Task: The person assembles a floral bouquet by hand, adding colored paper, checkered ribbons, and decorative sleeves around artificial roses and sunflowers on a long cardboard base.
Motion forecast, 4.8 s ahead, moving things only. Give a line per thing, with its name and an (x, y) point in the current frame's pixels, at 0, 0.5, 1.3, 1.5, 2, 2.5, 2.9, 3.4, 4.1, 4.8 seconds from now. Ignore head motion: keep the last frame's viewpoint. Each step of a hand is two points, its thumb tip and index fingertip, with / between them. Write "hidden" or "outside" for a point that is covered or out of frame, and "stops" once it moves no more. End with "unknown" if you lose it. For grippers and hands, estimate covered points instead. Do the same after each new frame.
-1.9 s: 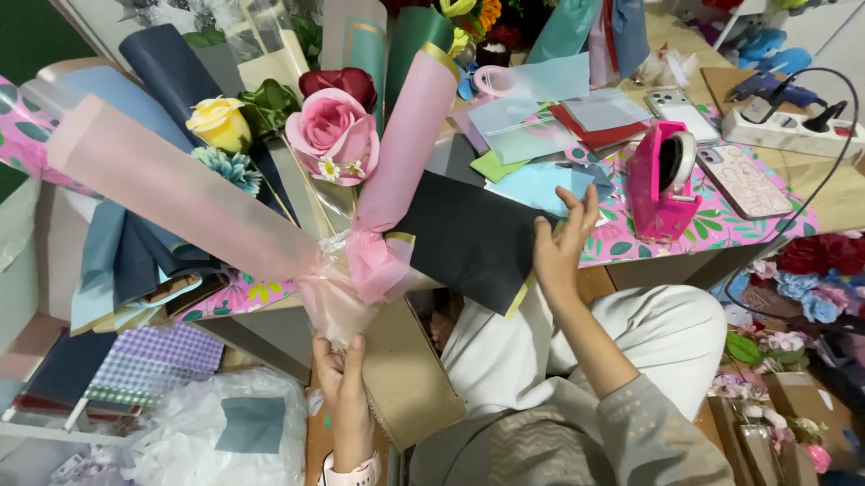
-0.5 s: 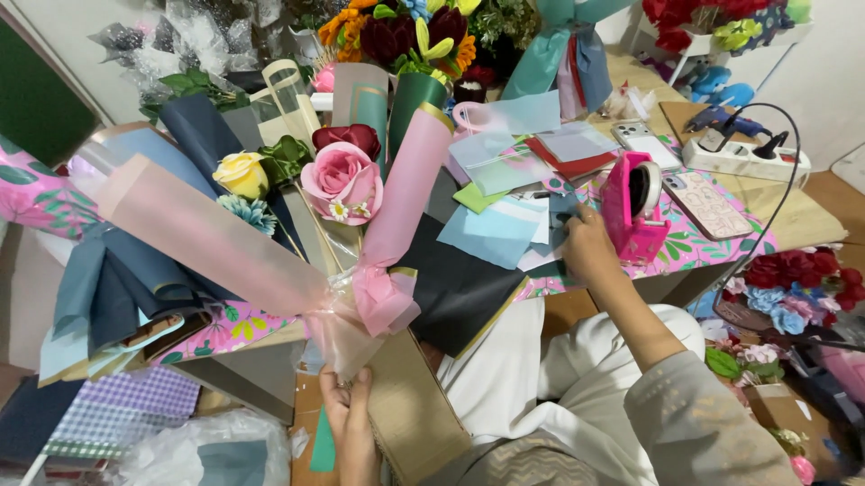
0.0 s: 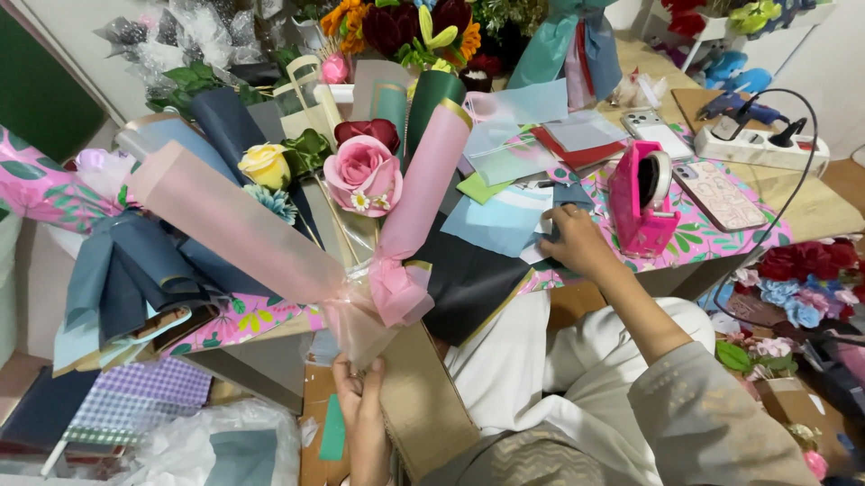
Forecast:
rose bouquet with paper sleeves on cardboard base: (354, 257) (372, 255) (391, 253) (441, 240) stops
blue and white checkered paper: (530, 220) (536, 226) (529, 242) (540, 241) (609, 246) (553, 334) (570, 347) (622, 357) (595, 358) (618, 346)
left hand: (376, 360)/(360, 341) (383, 361)/(365, 341) (410, 349)/(394, 330) (446, 321)/(429, 317) (418, 327)/(396, 319) (526, 361)/(522, 333) (554, 389)/(551, 329) (630, 450)/(556, 326) (582, 389)/(588, 380) (586, 399)/(578, 375)
right hand: (543, 244)/(543, 222) (563, 258)/(560, 248) (547, 273)/(531, 262) (547, 271)/(544, 265) (651, 304)/(616, 272) (588, 375)/(587, 355) (631, 400)/(614, 346) (629, 394)/(603, 374) (601, 388)/(597, 373) (597, 402)/(588, 384)

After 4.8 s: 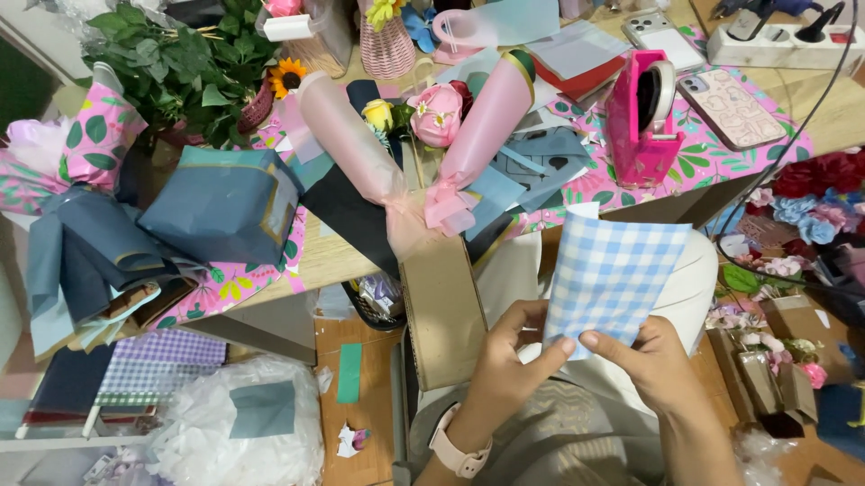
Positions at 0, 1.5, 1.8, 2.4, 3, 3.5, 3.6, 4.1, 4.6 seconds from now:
blue and white checkered paper: (608, 281) (617, 291) (635, 302) (587, 283) (271, 294) (285, 287) (285, 284) (369, 249) (420, 252)
light blue paper sheet: (495, 196) (495, 196) (495, 196) (495, 196) (477, 197) (530, 146) (532, 147) (495, 129) (495, 129)
left hand: (569, 339)/(562, 315) (548, 330)/(537, 346) (554, 331)/(546, 342) (512, 315)/(515, 320) (308, 341)/(328, 350) (319, 337)/(334, 350) (318, 336)/(331, 348) (371, 304)/(378, 304) (394, 297)/(408, 297)
right hand: (586, 339)/(577, 321) (640, 329)/(641, 292) (647, 324)/(637, 307) (708, 274)/(688, 259) (494, 221)/(481, 210) (569, 180)/(559, 158) (557, 182)/(552, 163) (534, 228)/(525, 229) (464, 291)/(461, 272)

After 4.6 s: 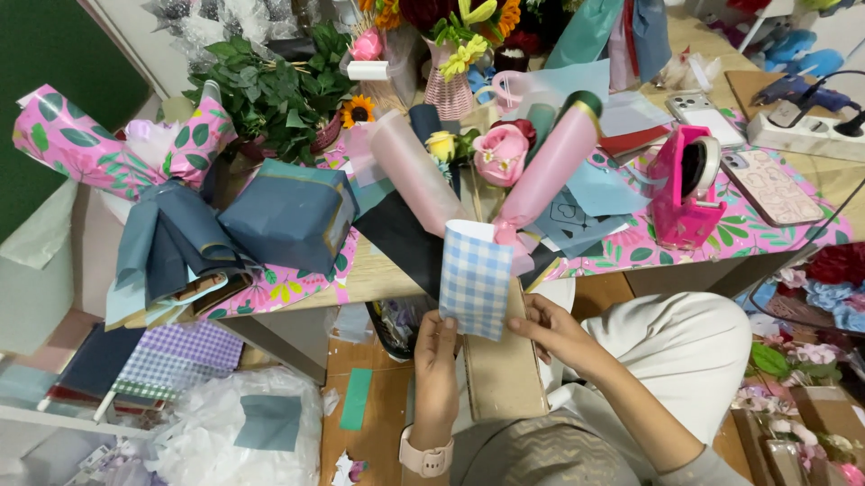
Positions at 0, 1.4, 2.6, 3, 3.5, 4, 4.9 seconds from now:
rose bouquet with paper sleeves on cardboard base: (476, 209) (476, 235) (468, 233) (470, 235) (472, 234) (468, 235) (475, 236)
blue and white checkered paper: (476, 279) (527, 265) (517, 245) (521, 244) (522, 252) (517, 251) (524, 248)
left hand: (447, 318)/(458, 321) (475, 256)/(473, 258) (479, 256)/(473, 263) (501, 274)/(486, 262) (497, 276)/(486, 274) (484, 270)/(480, 273) (483, 266)/(481, 272)
right hand: (510, 323)/(506, 306) (450, 356)/(458, 326) (450, 344)/(451, 325) (445, 350)/(442, 328) (444, 357)/(439, 334) (557, 296)/(556, 282) (516, 257)/(518, 256)

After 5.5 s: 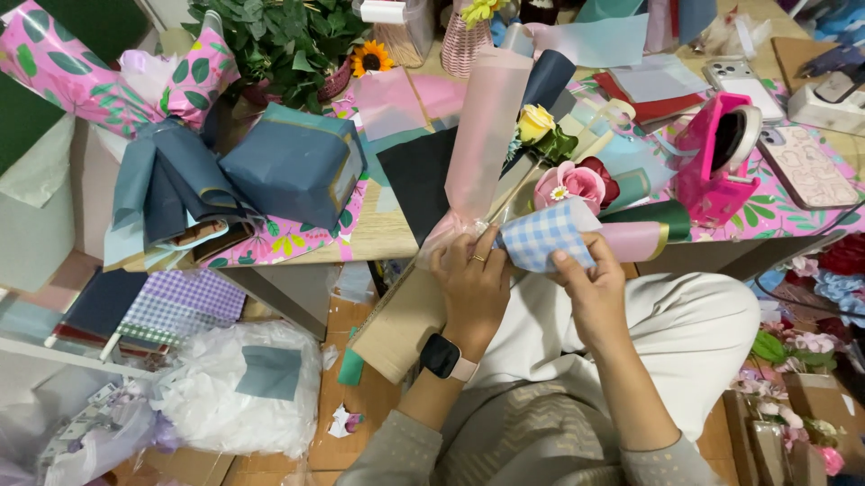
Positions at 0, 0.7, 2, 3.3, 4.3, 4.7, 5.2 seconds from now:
rose bouquet with paper sleeves on cardboard base: (492, 213) (497, 211) (503, 207) (503, 199) stops
right hand: (558, 249)/(563, 240) (600, 232)/(600, 236) (597, 234)/(602, 238) (757, 163)/(762, 170) (779, 250)/(771, 257) (717, 253)/(720, 253) (713, 259)/(715, 248)

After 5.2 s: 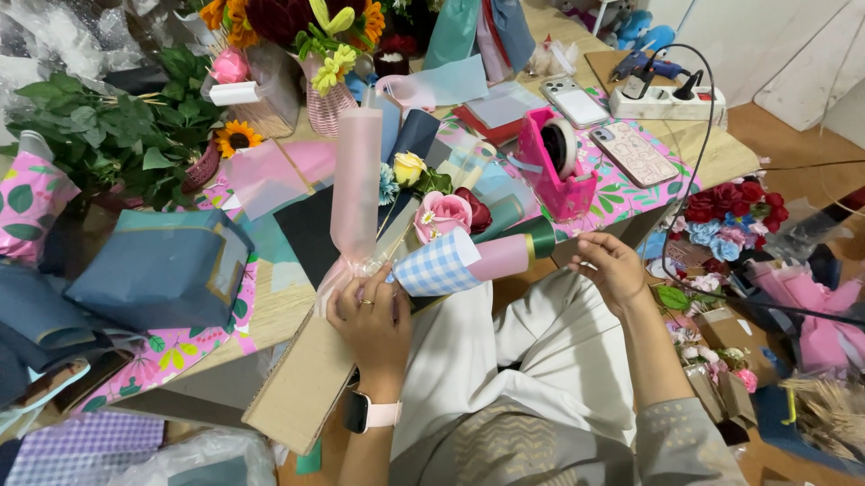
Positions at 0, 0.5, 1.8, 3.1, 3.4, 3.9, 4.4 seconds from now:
right hand: (579, 246)/(580, 235) (592, 253)/(590, 240) (598, 215)/(602, 210) (595, 192)/(601, 206) (604, 196)/(607, 200) (603, 199)/(603, 203) (612, 190)/(613, 202)

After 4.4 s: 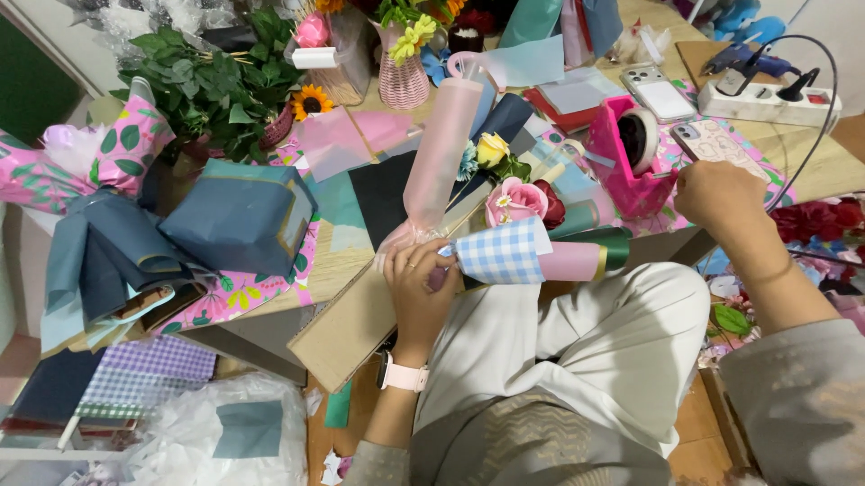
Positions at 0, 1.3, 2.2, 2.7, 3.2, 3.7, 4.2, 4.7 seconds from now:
blue and white checkered paper: (503, 252) (488, 237) (494, 226) (515, 229) (504, 240) (504, 239) (504, 233) (505, 227)
strip of clear tape: (669, 165) (586, 221) (441, 259) (432, 238) (448, 262) (446, 257) (448, 252) (453, 249)
right hand: (690, 193)/(689, 206) (593, 225)/(604, 229) (451, 279)/(442, 254) (437, 255)/(427, 230) (460, 285)/(452, 261) (465, 277)/(458, 253) (471, 273)/(463, 255) (480, 271)/(468, 257)

